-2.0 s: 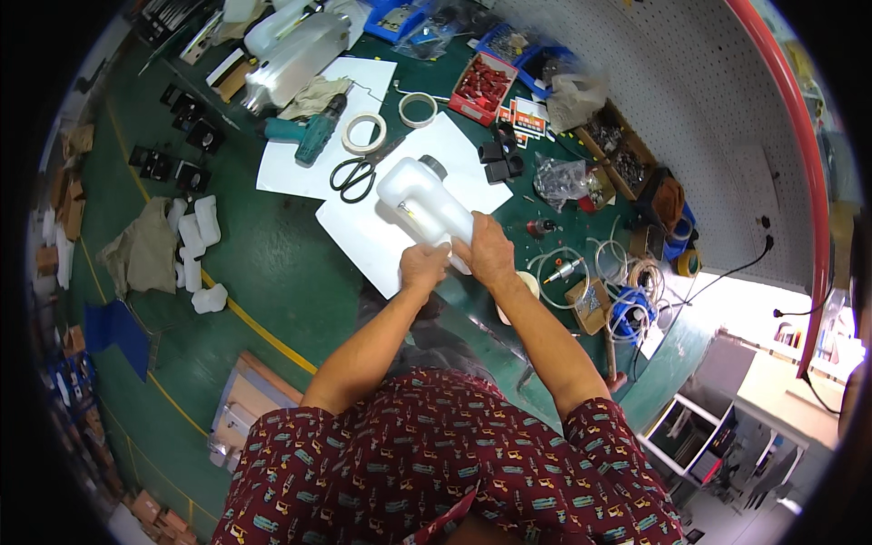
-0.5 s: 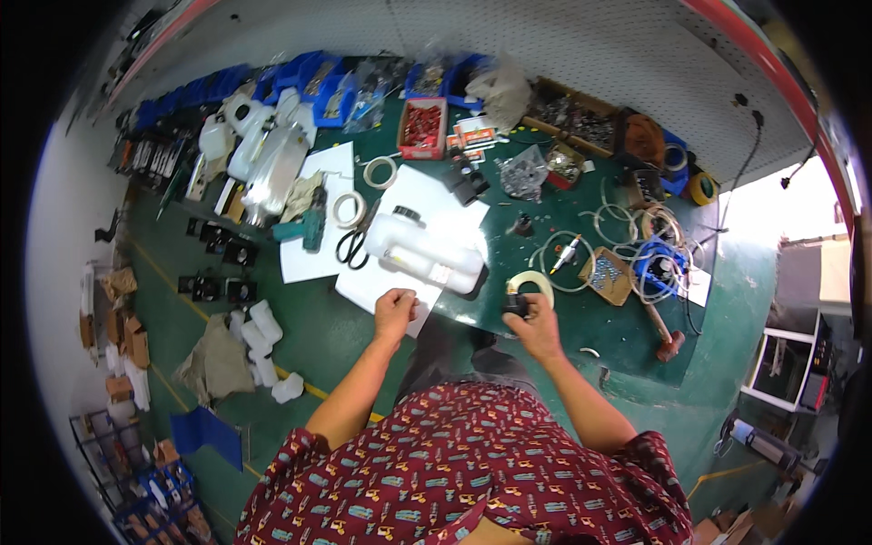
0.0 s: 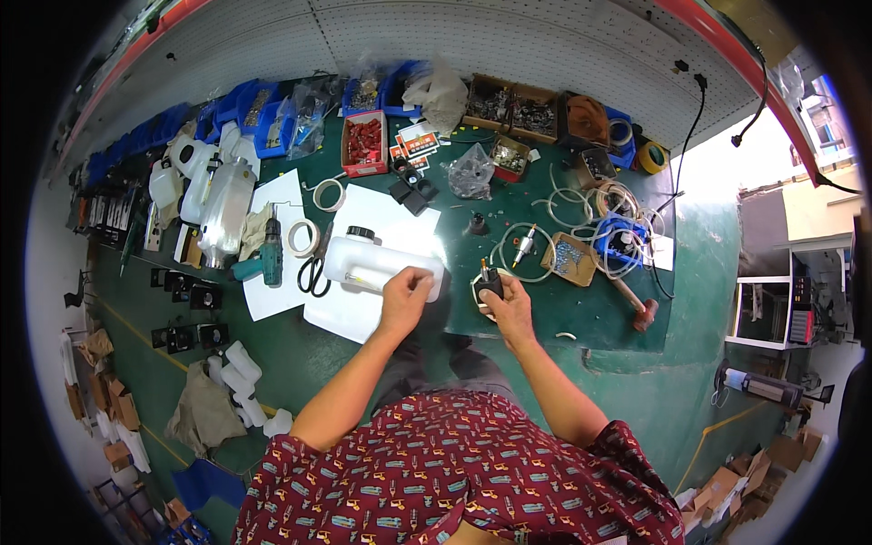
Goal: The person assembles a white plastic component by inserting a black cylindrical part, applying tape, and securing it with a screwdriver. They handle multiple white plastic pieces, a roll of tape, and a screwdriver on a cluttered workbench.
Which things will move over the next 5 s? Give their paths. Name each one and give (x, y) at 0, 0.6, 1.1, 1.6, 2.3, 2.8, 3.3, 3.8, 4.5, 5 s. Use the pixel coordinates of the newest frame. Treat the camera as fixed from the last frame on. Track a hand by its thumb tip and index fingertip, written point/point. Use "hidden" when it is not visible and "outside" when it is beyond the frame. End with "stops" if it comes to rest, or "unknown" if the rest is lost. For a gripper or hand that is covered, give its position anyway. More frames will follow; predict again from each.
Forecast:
white plastic tank with black cap: (383, 266) (383, 266) (374, 264) (344, 229) (328, 184) stops
black cylindrical part with metal nozzle: (489, 283) (555, 308) stops
left hand: (430, 279)/(431, 278) (415, 310)/(416, 311) (356, 293)/(358, 293) (349, 277)/(350, 288) (336, 251)/(338, 257) (337, 252)/(333, 261) (336, 257)/(337, 248) (355, 274)/(347, 241) (340, 260)/(336, 259) (335, 265)/(329, 264)
right hand: (482, 293)/(491, 278) (547, 318)/(561, 298) (411, 283)/(417, 245) (378, 260)/(388, 218) (366, 225)/(385, 176) (364, 230)/(382, 180) (366, 228)/(384, 179) (368, 229)/(387, 180) (372, 230)/(392, 181) (366, 235)/(387, 185)

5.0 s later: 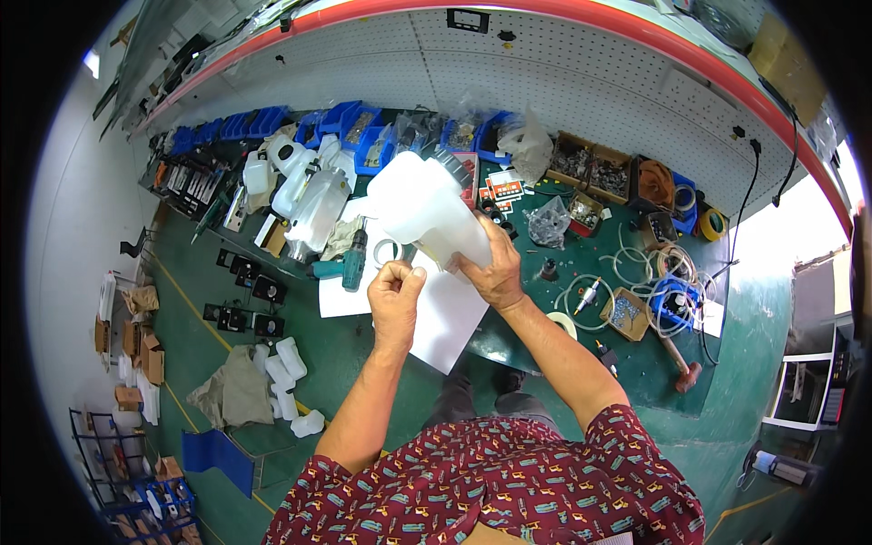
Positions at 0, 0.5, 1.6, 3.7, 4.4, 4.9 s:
white plastic tank with black cap: (428, 210) (427, 209) (441, 235) (459, 285) stops
black cylindrical part with metal nozzle: (608, 357) (608, 357) (608, 357) (519, 317) (481, 320) (481, 311)
left hand: (425, 275)/(420, 274) (431, 270)/(422, 281) (438, 281)/(437, 285) (445, 295)/(453, 301) (456, 309)/(455, 310) (447, 303)/(451, 301)
right hand: (455, 257)/(481, 218) (453, 258)/(479, 219) (467, 273)/(484, 234) (522, 317)/(535, 299) (469, 334)/(478, 322) (475, 326)/(487, 304)

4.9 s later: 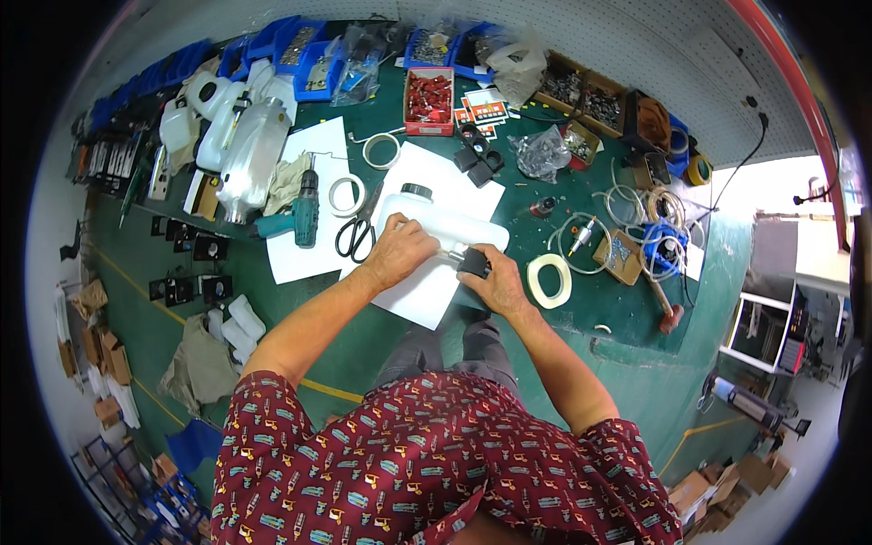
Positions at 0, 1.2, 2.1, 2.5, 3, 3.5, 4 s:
white plastic tank with black cap: (443, 229) (430, 223) (431, 220) (437, 220) (442, 213) (444, 208) (444, 205)

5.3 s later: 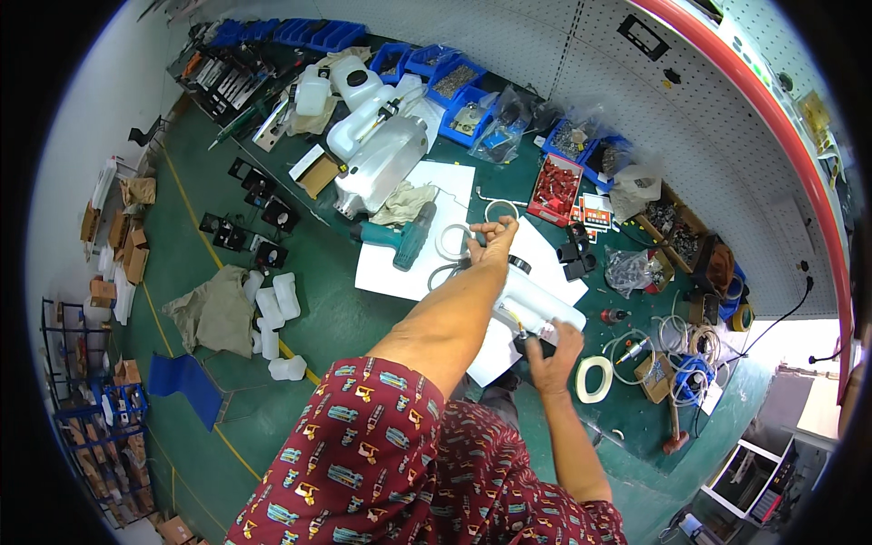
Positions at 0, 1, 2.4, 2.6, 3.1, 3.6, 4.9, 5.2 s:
white plastic tank with black cap: (534, 302) (534, 302) (534, 302) (552, 332) (565, 330) (572, 328) (595, 330) (593, 329)
black cylindrical part with metal nozzle: (531, 343) (521, 354) (521, 354) (516, 352) (541, 346) (550, 335) (542, 328) (540, 329)
left hand: (470, 237)/(474, 226) (476, 231)/(484, 215) (472, 274)/(476, 261) (486, 323)/(494, 290) (502, 337)/(515, 295) (503, 336)/(520, 294) (523, 334)/(528, 310) (521, 336)/(530, 313)
right hand: (536, 339)/(560, 315) (624, 233)/(539, 190) (548, 322)/(557, 318) (508, 363)/(533, 348) (527, 355)/(545, 334) (535, 344)/(549, 320) (540, 318)/(546, 328) (538, 319)/(543, 327)

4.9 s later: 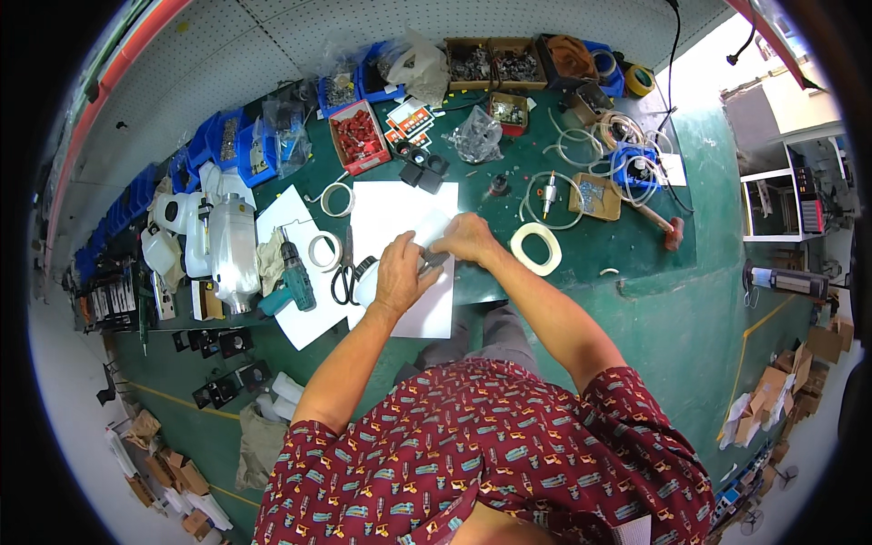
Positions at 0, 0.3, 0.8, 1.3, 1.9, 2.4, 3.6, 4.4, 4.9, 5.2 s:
white plastic tank with black cap: (409, 249) (410, 249) (413, 255) (419, 259) (415, 266) (405, 274) (403, 277) (405, 263) stops
cream masking tape roll: (535, 249) (535, 249) (535, 249) (537, 247) (537, 249) (537, 249) (475, 337) (394, 266) (395, 260) (396, 258)
left hand: (435, 271)/(420, 251) (436, 275)/(423, 251) (434, 275)/(414, 229) (435, 270)/(413, 225) (438, 278)/(422, 229) (465, 301)/(454, 286) (459, 331)/(459, 323) (411, 279)/(400, 264) stops
right hand: (434, 248)/(450, 249) (436, 249)/(450, 249) (434, 251)/(444, 242) (513, 260)/(520, 250) (461, 271)/(455, 244) (453, 269)/(441, 248) (449, 265)/(431, 240) (448, 269)/(421, 235) (449, 270)/(426, 245) (450, 271)/(424, 244)

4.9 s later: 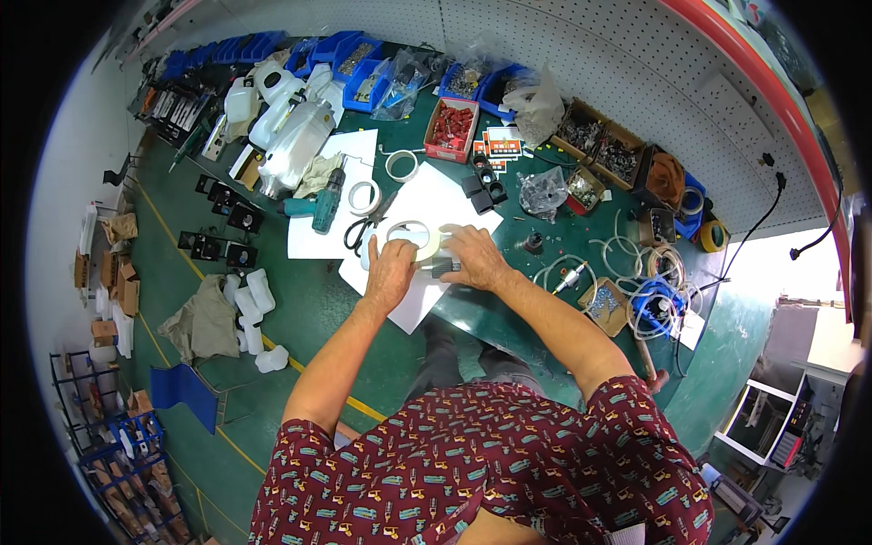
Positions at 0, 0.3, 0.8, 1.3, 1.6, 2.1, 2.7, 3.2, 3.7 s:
cream masking tape roll: (410, 238) (411, 238) (407, 241) (402, 242) (402, 242) (400, 239) (391, 254) (395, 257) (399, 252)
left hand: (411, 266)/(415, 248) (412, 267)/(416, 248) (410, 267)/(412, 252) (406, 266)/(407, 254) (406, 266)/(407, 255) (406, 264)/(407, 251) (405, 284)/(402, 265) (407, 287)/(405, 268) (412, 285)/(410, 265)
right hand: (448, 280)/(444, 248) (448, 281)/(443, 246) (447, 282)/(442, 247) (445, 280)/(442, 247) (446, 283)/(438, 251) (443, 279)/(433, 243) (443, 293)/(435, 257) (435, 277)/(435, 253) (427, 263)/(432, 250)

